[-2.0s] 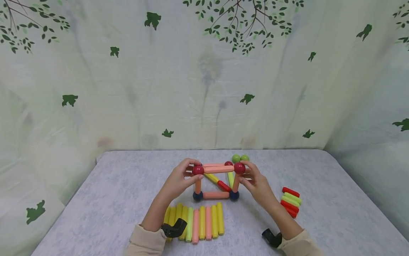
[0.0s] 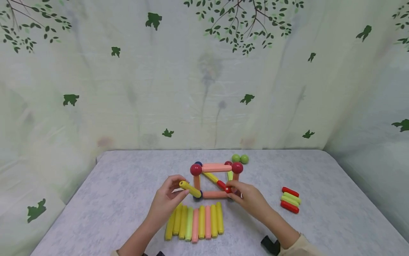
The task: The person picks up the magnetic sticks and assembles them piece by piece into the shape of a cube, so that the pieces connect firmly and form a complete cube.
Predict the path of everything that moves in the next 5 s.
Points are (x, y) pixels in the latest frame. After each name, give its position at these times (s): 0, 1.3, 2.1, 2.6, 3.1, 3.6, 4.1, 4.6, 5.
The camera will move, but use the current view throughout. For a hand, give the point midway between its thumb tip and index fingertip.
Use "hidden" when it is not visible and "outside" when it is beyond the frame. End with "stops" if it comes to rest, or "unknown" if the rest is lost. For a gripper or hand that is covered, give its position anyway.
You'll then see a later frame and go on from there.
magnetic stick-and-ball frame: (216, 181) (217, 180) (217, 181) (217, 181) (213, 177) (209, 173) (208, 172) (214, 171) (216, 172)
long yellow magnetic stick: (190, 188) (212, 181) (213, 181) (212, 180) (208, 173) (201, 166) (197, 162) (198, 155) hidden
short red magnetic stick: (229, 190) (226, 188) (225, 187) (226, 189) (223, 185) (212, 183) (213, 181) (207, 176) hidden
left hand: (182, 185) (197, 163) (199, 170) (200, 173) (195, 163) (188, 153) (217, 167) (210, 168) (205, 166)
right hand: (221, 192) (211, 187) (211, 186) (227, 167) (222, 167) (211, 170) (222, 173) (223, 180) (224, 188)

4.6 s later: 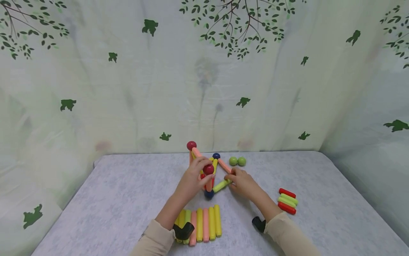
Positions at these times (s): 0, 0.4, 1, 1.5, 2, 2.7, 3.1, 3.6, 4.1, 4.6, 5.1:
long yellow magnetic stick: (218, 220) (218, 220) (218, 220) (218, 220) (220, 219) (218, 173) (218, 169) stops
green magnetic ball: (233, 161) (233, 161) (233, 161) (233, 161) (233, 161) (233, 161) (233, 161) (233, 161) (251, 170) (240, 167) (240, 168)
left hand: (207, 170) (202, 168) (199, 169) (197, 168) (197, 168) (197, 168) (205, 169) stops
right hand: (221, 183) (221, 191) (221, 194) (219, 194) (209, 221) (212, 175) (212, 169) (239, 161) (241, 170) (235, 165) (237, 178)

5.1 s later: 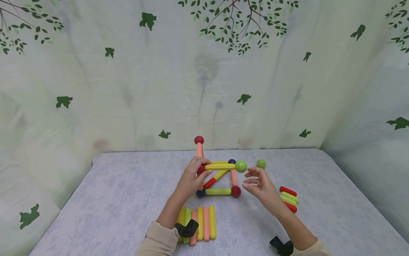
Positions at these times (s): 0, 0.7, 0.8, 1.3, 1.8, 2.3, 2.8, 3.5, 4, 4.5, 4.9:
long yellow magnetic stick: (212, 222) (213, 222) (218, 221) (237, 188) (238, 180) (237, 181) (239, 180) stops
long yellow magnetic stick: hidden hidden hidden hidden hidden hidden hidden (169, 221) (168, 226) (164, 222) (185, 196)
short red magnetic stick: (291, 207) (291, 207) (291, 207) (291, 207) (291, 207) (291, 207) (291, 207) hidden hidden (282, 207) (253, 193)
left hand: (205, 168) (205, 168) (205, 168) (205, 168) (205, 168) (202, 166) (199, 168) (190, 172) (167, 214) (165, 209) (178, 190)
right hand: (238, 177) (204, 215) (206, 217) (228, 183) (231, 176) (232, 170) (234, 169) (245, 164) (269, 189) (271, 207) (241, 193)

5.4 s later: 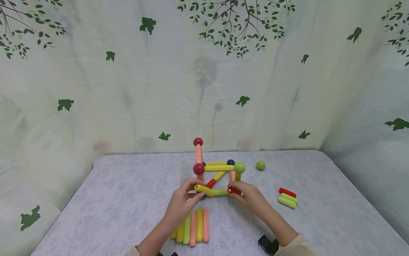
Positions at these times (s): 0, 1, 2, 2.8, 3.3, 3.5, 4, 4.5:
long yellow magnetic stick: (204, 190) (214, 187) (222, 191) (216, 180) (215, 178) (215, 178) (215, 178) (211, 176)
short red magnetic stick: (233, 191) (232, 191) (234, 190) (229, 186) (228, 185) (227, 184) (229, 186) (225, 188)
left hand: (198, 189) (212, 183) (219, 190) (203, 174) (201, 172) (201, 171) (198, 169) (194, 162)
right hand: (223, 192) (222, 192) (220, 191) (213, 184) (212, 183) (214, 182) (232, 169) (228, 174)

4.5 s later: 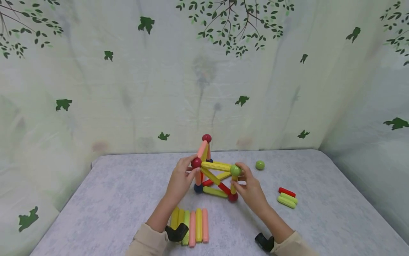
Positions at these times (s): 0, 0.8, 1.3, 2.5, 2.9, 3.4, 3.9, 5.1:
long yellow magnetic stick: (205, 154) (212, 150) (214, 151) (220, 152) stops
long yellow magnetic stick: (216, 166) (214, 166) (205, 159) (200, 154) stops
green magnetic ball: (236, 170) (229, 174) (221, 174) (200, 171) stops
long yellow magnetic stick: (234, 185) (227, 189) (219, 190) (199, 188) stops
short red magnetic stick: (224, 188) (218, 191) (213, 187) hidden hidden hidden hidden hidden
long pink magnetic stick: (205, 225) (205, 225) (205, 225) (205, 229) (212, 223) (222, 172) stops
green magnetic ball: (260, 165) (260, 165) (260, 165) (260, 165) (260, 165) (260, 165) (260, 165) (250, 164)
left hand: (193, 162) (212, 167) (220, 177) (198, 170) (198, 171) (198, 171) (206, 172) (206, 172)
right hand: (227, 174) (232, 172) (233, 185) (201, 226) (207, 222) (216, 174) (213, 173) (242, 162)

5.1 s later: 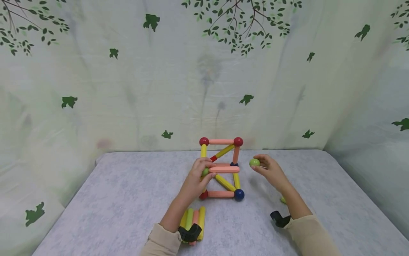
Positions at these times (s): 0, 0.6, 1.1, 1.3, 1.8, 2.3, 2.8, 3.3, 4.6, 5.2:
green magnetic ball: (254, 164) (245, 169) stops
long yellow magnetic stick: (201, 223) (201, 223) (201, 223) (201, 223) (201, 224) (209, 229) (240, 185) stops
left hand: (210, 171) (210, 171) (210, 171) (210, 171) (210, 170) (210, 170) (210, 171) (210, 170) (177, 209) (173, 203)
right hand: (246, 161) (237, 167) (240, 167) (231, 183) (198, 227) (203, 228) (231, 183) (235, 178) (272, 194) (270, 199)

